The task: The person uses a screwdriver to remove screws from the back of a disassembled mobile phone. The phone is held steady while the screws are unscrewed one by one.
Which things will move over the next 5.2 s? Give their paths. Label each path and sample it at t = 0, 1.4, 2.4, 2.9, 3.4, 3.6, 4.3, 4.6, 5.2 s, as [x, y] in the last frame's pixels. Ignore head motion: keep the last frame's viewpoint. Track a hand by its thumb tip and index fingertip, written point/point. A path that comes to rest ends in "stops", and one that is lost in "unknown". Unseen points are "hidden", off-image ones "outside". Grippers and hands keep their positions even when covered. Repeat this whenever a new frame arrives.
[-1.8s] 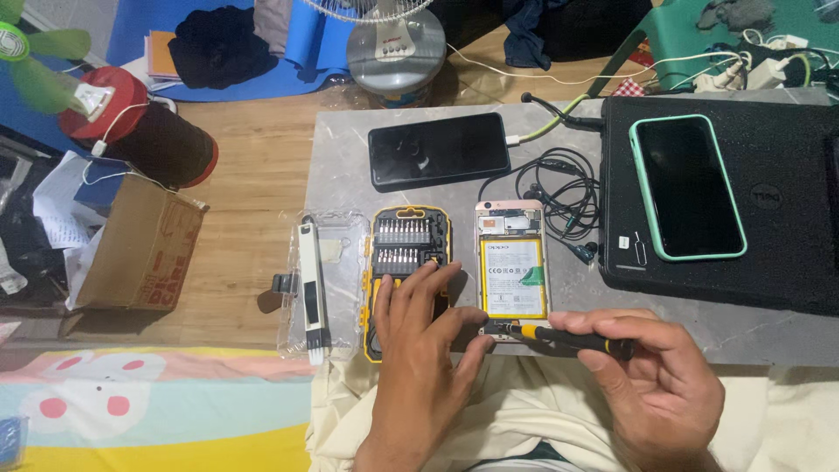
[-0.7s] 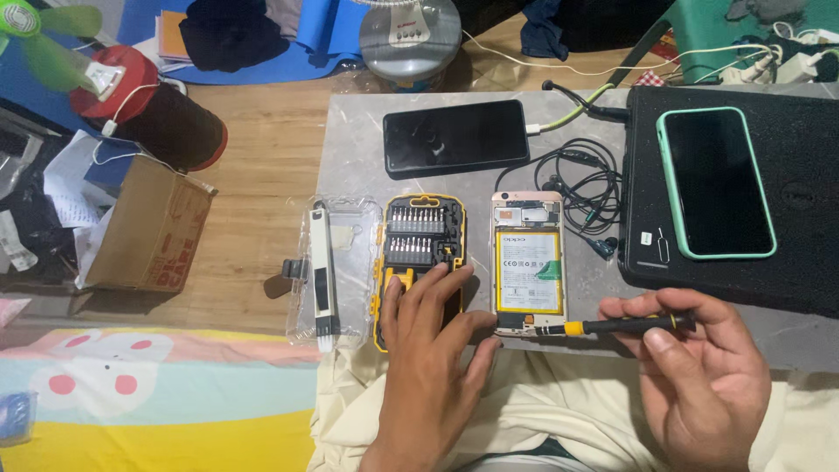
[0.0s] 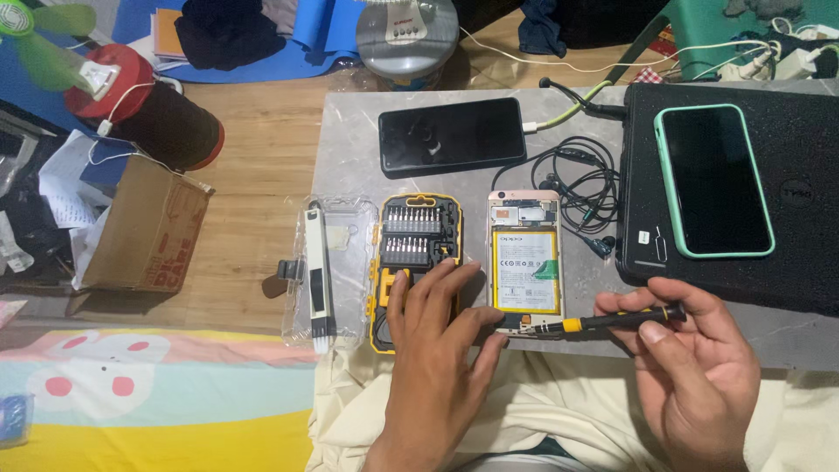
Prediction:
black and yellow precision screwdriver: [600, 323] [600, 325] [591, 347] [565, 342] [573, 341] [573, 343] [575, 344] [576, 344] [575, 335]
right hand: [652, 327]/[651, 284] [650, 335]/[650, 292] [619, 371]/[621, 328] [533, 363]/[531, 296] [544, 354]/[564, 309] [537, 352]/[562, 308] [539, 349]/[568, 306] [541, 351]/[575, 311] [555, 345]/[576, 307]

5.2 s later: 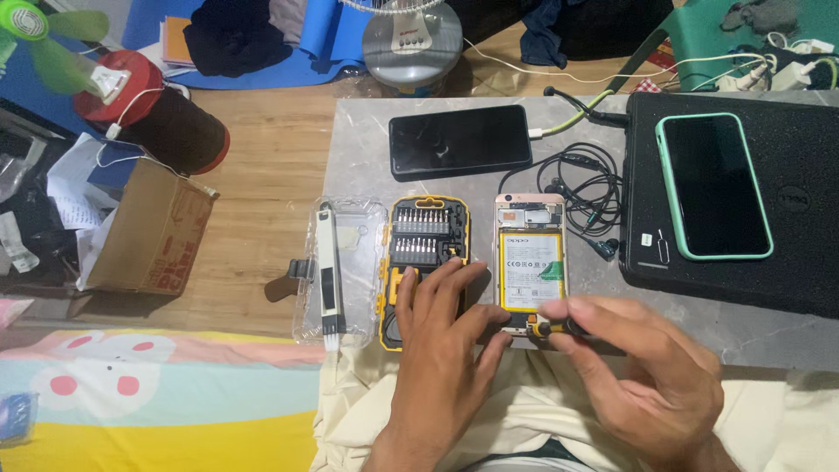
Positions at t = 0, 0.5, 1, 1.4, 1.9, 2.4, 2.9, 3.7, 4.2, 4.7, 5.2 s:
black and yellow precision screwdriver: [577, 330] [581, 335] [578, 337] [583, 331] [571, 334] [582, 334] [582, 328] [590, 320] [637, 281] [612, 277] [622, 281]
right hand: [557, 342]/[578, 302] [558, 350]/[586, 311] [540, 344]/[578, 301] [555, 351]/[589, 307] [550, 349]/[573, 308] [546, 344]/[581, 298] [552, 348]/[581, 301] [577, 340]/[611, 291] [644, 286]/[699, 248] [615, 288]/[663, 255] [653, 279]/[704, 249]

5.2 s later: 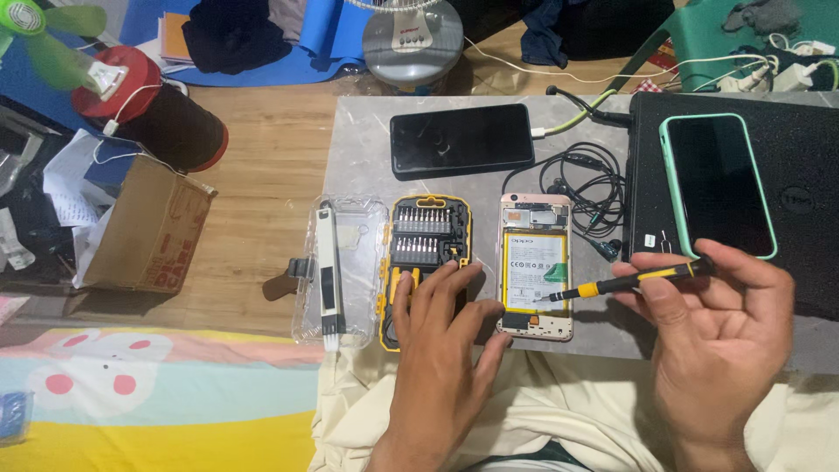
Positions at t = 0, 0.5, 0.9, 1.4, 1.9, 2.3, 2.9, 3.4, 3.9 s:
black and yellow precision screwdriver: [624, 282] [610, 292] [604, 292] [602, 291] [601, 292] [603, 292] [600, 291] [601, 291] [609, 294]
left hand: [506, 338]/[497, 308] [506, 337]/[497, 307] [506, 337]/[497, 307] [506, 338]/[498, 308] [515, 337]/[505, 300] [519, 340]/[511, 303] [519, 338]/[510, 303] [519, 339]/[512, 305] [526, 334]/[522, 314]
right hand: [655, 280]/[707, 251] [639, 287]/[675, 256] [634, 286]/[665, 255] [632, 284]/[665, 255] [630, 286]/[669, 253] [632, 282]/[668, 252] [632, 279]/[664, 252] [630, 278]/[662, 254] [646, 280]/[671, 258]

